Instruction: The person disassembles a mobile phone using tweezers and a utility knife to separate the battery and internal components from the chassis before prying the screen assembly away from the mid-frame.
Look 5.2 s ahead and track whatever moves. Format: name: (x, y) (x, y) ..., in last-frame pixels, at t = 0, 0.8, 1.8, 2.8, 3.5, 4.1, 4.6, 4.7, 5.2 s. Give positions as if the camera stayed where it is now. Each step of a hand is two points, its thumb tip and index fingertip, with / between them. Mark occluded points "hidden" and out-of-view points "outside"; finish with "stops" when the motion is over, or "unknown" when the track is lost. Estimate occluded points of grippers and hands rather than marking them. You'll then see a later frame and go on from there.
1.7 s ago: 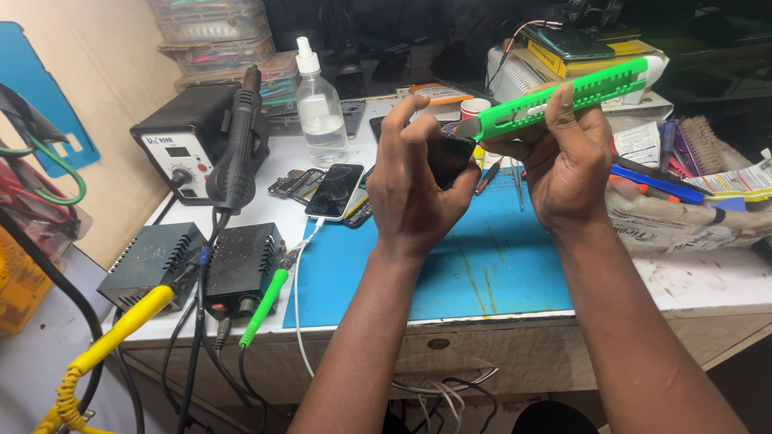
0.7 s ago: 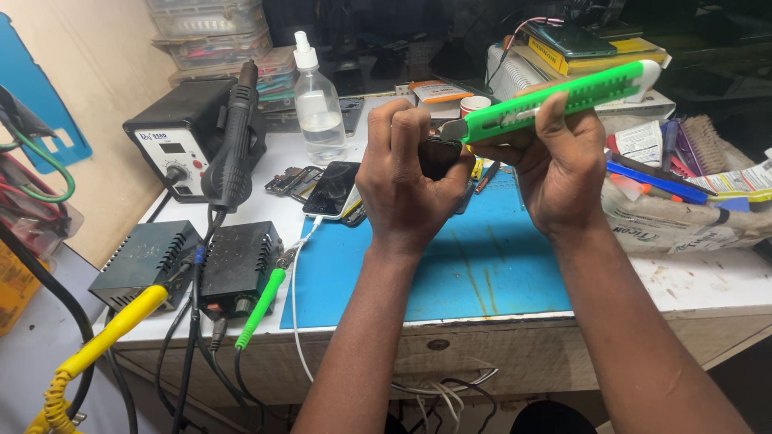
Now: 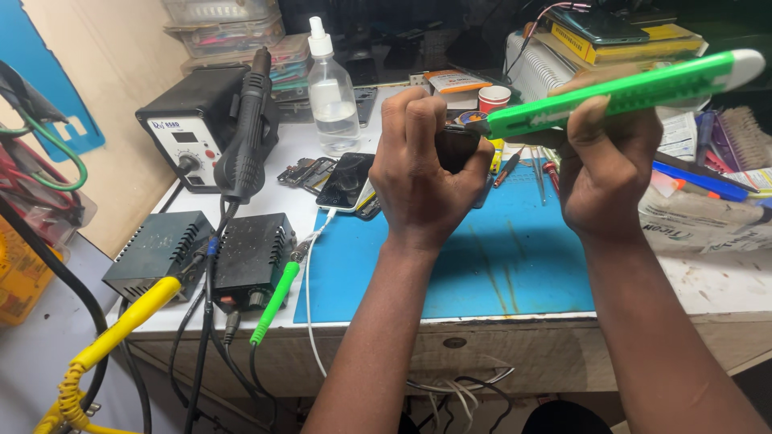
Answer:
green utility knife: (615, 95) (588, 96) (574, 97) (548, 111) (545, 113) (548, 127) (543, 129) stops
phone chassis (mid-frame): (458, 145) (453, 149) (454, 146) (433, 133) (435, 134) (434, 137) (441, 139) stops
phone screen panel with yellow back: (456, 151) (449, 155) (450, 152) (428, 133) (430, 134) (429, 137) (435, 140) stops
left hand: (483, 139)/(443, 116) (480, 144)/(438, 113) (473, 145)/(456, 111) (466, 111)/(443, 104) (462, 112)/(442, 101) (463, 113)/(435, 100) (473, 127)/(440, 103) (471, 130)/(441, 99) (468, 139)/(446, 106)
right hand: (593, 95)/(567, 93) (583, 88)/(540, 105) (573, 85)/(520, 103) (539, 104)/(505, 118) (537, 102)/(503, 123) (526, 127)/(501, 143) (527, 123)/(498, 140) (530, 121)/(498, 136) (533, 121)/(503, 131)

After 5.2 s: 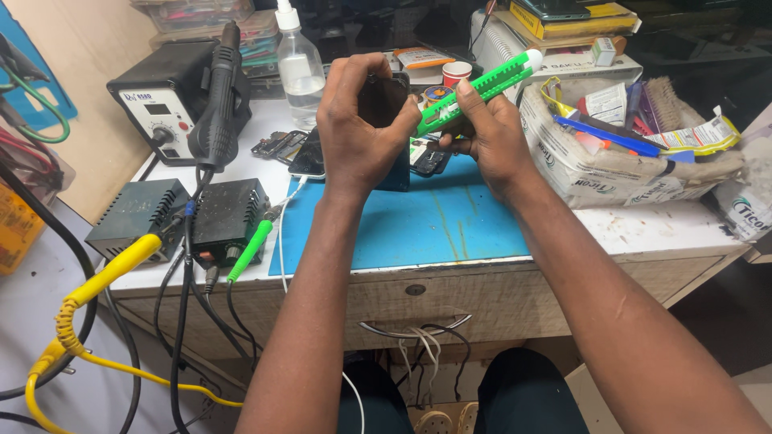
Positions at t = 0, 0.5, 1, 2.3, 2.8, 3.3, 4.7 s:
green utility knife: (475, 94) (471, 100) (468, 102) (459, 121) (499, 96) (564, 45) (532, 25)
phone chassis (mid-frame): (387, 102) (385, 101) (385, 104) (388, 111) (386, 105) (397, 101) (434, 105)
phone screen panel with yellow back: (381, 104) (380, 103) (379, 105) (383, 112) (383, 109) (394, 108) (430, 114)
left hand: (409, 100)/(387, 69) (409, 98)/(386, 67) (406, 102)/(387, 70) (405, 104)/(385, 72) (407, 104)/(382, 70) (430, 112)/(356, 50) (459, 128)/(402, 61)
right hand: (466, 83)/(445, 95) (455, 102)/(441, 112) (457, 94)/(439, 115) (451, 112)/(438, 133) (488, 88)/(472, 95) (534, 47)/(535, 39) (494, 39)/(524, 15)

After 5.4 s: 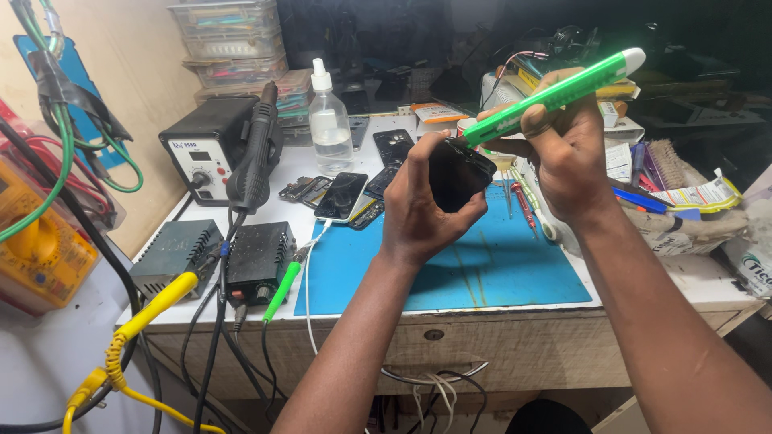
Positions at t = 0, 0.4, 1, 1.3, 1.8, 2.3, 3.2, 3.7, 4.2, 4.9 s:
green utility knife: (550, 99) (549, 96) (544, 96) (538, 101) (503, 231) stops
phone chassis (mid-frame): (461, 171) (462, 172) (459, 171) (454, 170) (433, 163) (434, 165) (441, 167) (442, 168) (444, 171) (450, 174)
phone screen panel with yellow back: (457, 178) (458, 179) (455, 179) (450, 176) (429, 169) (430, 171) (437, 174) (438, 174) (440, 176) (446, 181)
metal tweezers: (507, 199) (507, 199) (507, 199) (507, 199) hidden hidden (531, 116) (516, 111) (500, 116) (483, 103)
left hand: (480, 191)/(442, 132) (483, 192)/(446, 135) (480, 189)/(438, 140) (479, 185)/(425, 134) (462, 178)/(407, 138) (465, 179)/(407, 137) (471, 184)/(414, 131) (474, 183)/(417, 135) (473, 184)/(419, 137) (478, 195)/(424, 134)
right hand: (533, 104)/(537, 91) (533, 104)/(537, 88) (522, 104)/(530, 90) (520, 108)/(528, 90) (488, 229)/(511, 226) (514, 187)/(521, 176) (533, 117)/(541, 119) (490, 118)/(512, 101) (478, 122)/(496, 109) (469, 104)/(483, 92)

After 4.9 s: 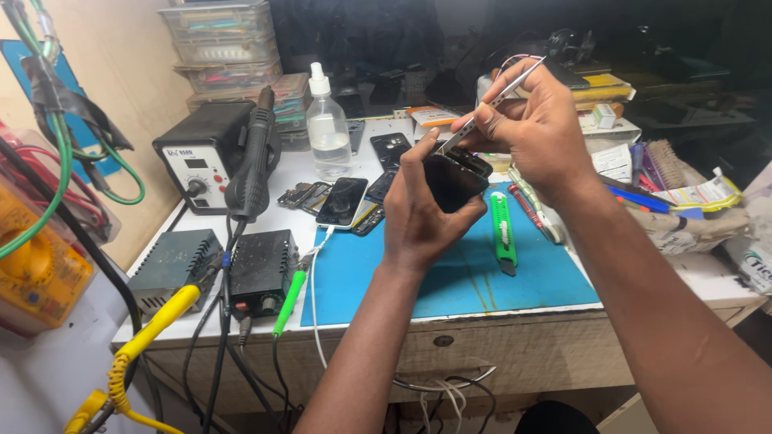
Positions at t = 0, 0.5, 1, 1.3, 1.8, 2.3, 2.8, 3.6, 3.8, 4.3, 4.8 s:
phone chassis (mid-frame): (457, 177) (433, 153) (434, 159) (429, 161) (435, 152) (444, 149) (474, 123) (484, 119) (490, 116) (516, 106) (538, 104)
phone screen panel with yellow back: (454, 184) (429, 159) (428, 162) (421, 166) (405, 153) (406, 169) (398, 161) (394, 155) (395, 149) (398, 146) (395, 169)
metal tweezers: (491, 105) (523, 95) (478, 132) (463, 163) (479, 150) (488, 147) (514, 136) (521, 133) (524, 135) (546, 124) hidden
left hand: (486, 197)/(431, 137) (461, 170)/(412, 132) (426, 127)/(403, 121) (412, 129)/(400, 125) (398, 129)/(387, 129) (380, 137)/(382, 135) (404, 134)/(387, 134) (413, 160)/(396, 150) (414, 159)/(397, 146) (412, 152)/(400, 143) (393, 160)/(372, 157)
right hand: (477, 106)/(491, 93) (520, 79)/(503, 91) (462, 132)/(449, 141) (436, 168)/(438, 158) (444, 170)/(445, 145) (447, 167)/(476, 146) (472, 143)/(503, 131) (470, 146)/(503, 122) (476, 143)/(499, 112) (517, 114)/(510, 99) (554, 102)/(521, 98)

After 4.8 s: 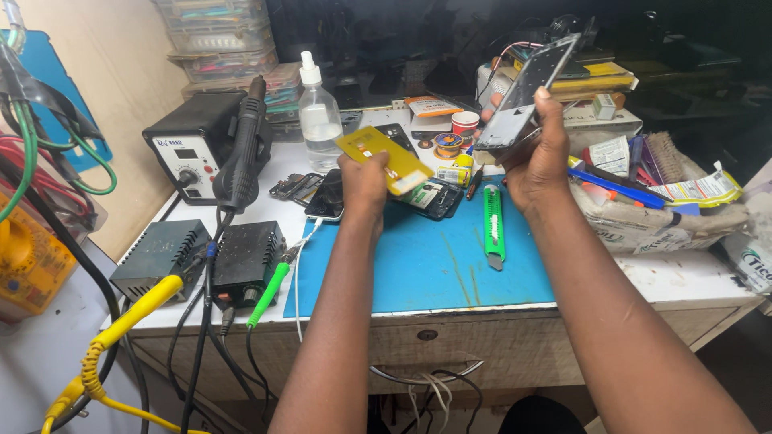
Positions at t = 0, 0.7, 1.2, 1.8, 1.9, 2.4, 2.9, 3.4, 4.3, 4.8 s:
phone chassis (mid-frame): (528, 94) (501, 105) (489, 116) (423, 133) (407, 130) (418, 131) (409, 131) (423, 137) (382, 133) (424, 156)
phone screen panel with yellow back: (385, 160) (397, 174) (413, 182) stops
metal tweezers: hidden hidden hidden (491, 172) (517, 134) (523, 128) (514, 134) (516, 138) (507, 138) (508, 136)
left hand: (382, 151)/(362, 148) (397, 170)/(335, 160) (398, 128)/(396, 153) (389, 130)/(388, 134) (377, 131)/(374, 134) (397, 132)/(389, 132) (386, 131)/(380, 135) (407, 141)/(396, 150) (360, 137)/(354, 138) (399, 137)/(397, 135)
right hand: (544, 93)/(512, 88) (537, 91)/(481, 93) (526, 97)/(465, 102) (497, 106)/(469, 118) (497, 109)/(500, 120) (473, 132)/(510, 130) (469, 146)/(501, 132) (475, 144)/(507, 135) (477, 153)/(499, 145) (468, 138)/(497, 136)

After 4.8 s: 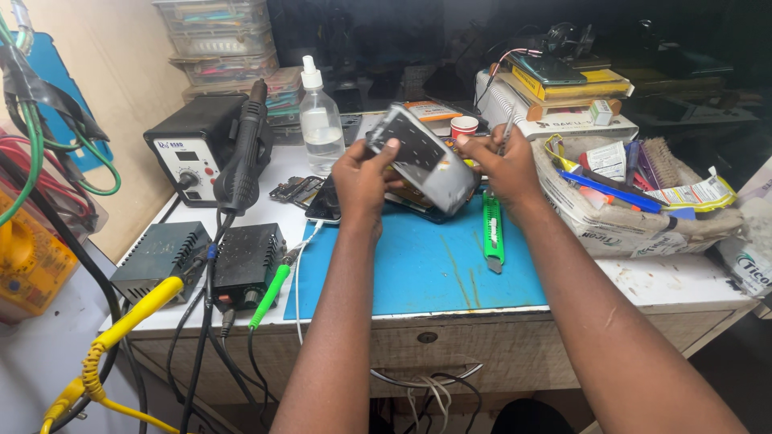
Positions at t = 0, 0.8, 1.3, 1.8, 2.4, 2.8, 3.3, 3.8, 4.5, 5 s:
phone chassis (mid-frame): (421, 159) (440, 197) (384, 176) (386, 188) (381, 176) (369, 179) (391, 205) (391, 221) (387, 216) (385, 216)
metal tweezers: (503, 140) (496, 132) (491, 127) hidden hidden hidden hidden hidden hidden hidden
small copper-handled scalpel: (469, 188) (469, 188) (469, 188) (469, 188) (465, 166) (480, 138) (489, 142) (498, 130) (544, 189) (502, 224)
left hand: (396, 141)/(393, 139) (427, 156)/(431, 142) (351, 141)/(344, 135) (349, 146)/(349, 146) (333, 113)/(348, 127) (300, 119)/(332, 126) (339, 143)/(340, 166) (394, 204)/(357, 181) (392, 217)/(355, 189) (391, 219)/(355, 189)
right hand: (464, 141)/(492, 139) (464, 137)/(485, 137) (492, 138)/(496, 128) (491, 174)/(486, 142) (458, 175)/(485, 179) (478, 158)/(492, 160) (492, 148)/(505, 145) (498, 125)/(500, 129) (545, 173)/(539, 187) (474, 222)/(474, 224)

